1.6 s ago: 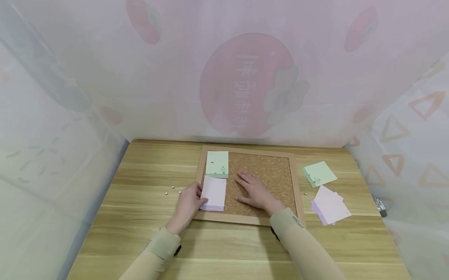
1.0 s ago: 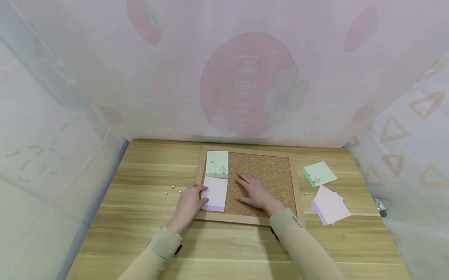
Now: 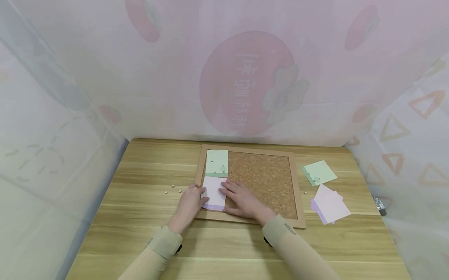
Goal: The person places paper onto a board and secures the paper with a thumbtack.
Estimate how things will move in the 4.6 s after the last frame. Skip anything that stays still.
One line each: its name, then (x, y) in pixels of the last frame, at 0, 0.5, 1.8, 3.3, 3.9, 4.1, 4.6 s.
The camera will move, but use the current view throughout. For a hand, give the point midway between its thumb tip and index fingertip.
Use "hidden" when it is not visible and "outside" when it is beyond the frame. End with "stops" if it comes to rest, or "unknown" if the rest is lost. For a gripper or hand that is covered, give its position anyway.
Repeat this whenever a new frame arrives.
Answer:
left hand: (202, 193) (202, 194) (201, 196) (162, 193) stops

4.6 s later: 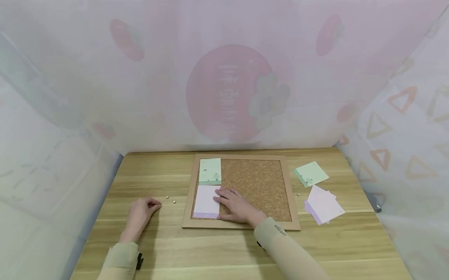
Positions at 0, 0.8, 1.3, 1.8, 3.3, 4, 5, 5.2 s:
small metal thumbtack: (160, 205) (160, 201) (161, 200) (162, 199) (170, 192) (172, 193) (186, 191) (190, 192)
left hand: (155, 204) (155, 201) (156, 200) (157, 200) (165, 193) (166, 194) (180, 192) (184, 193)

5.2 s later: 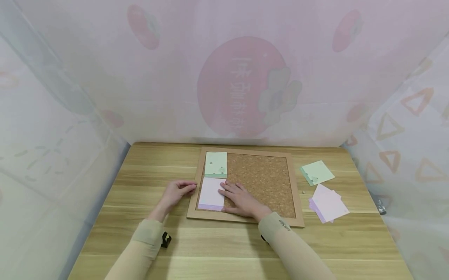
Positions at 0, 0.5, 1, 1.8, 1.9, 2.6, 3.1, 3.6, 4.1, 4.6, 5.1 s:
small metal thumbtack: (196, 184) (205, 184) (208, 183) (212, 185) stops
left hand: (190, 185) (199, 184) (203, 183) (207, 186) stops

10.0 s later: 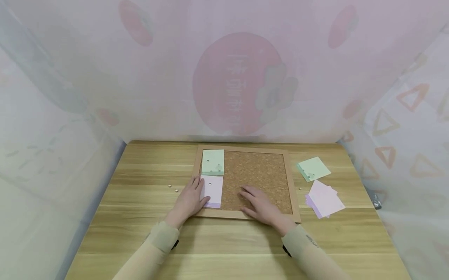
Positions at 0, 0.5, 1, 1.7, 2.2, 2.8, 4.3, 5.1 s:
pink note paper with purple border: (326, 201) (326, 201) (326, 201) (326, 201) (326, 202) (323, 201) (317, 192) (282, 186)
right hand: (234, 200) (247, 200) (258, 196) (292, 188) (312, 194) (325, 201) (328, 184) (288, 174)

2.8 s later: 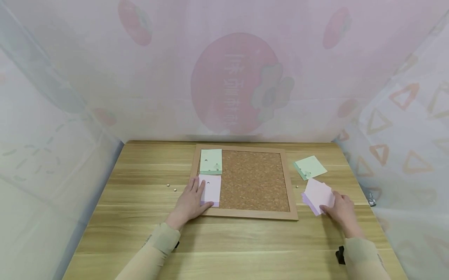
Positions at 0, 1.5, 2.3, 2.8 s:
pink note paper with purple border: (320, 198) (314, 189) (279, 184) hidden
right hand: (322, 199) (324, 181) (286, 172) unknown

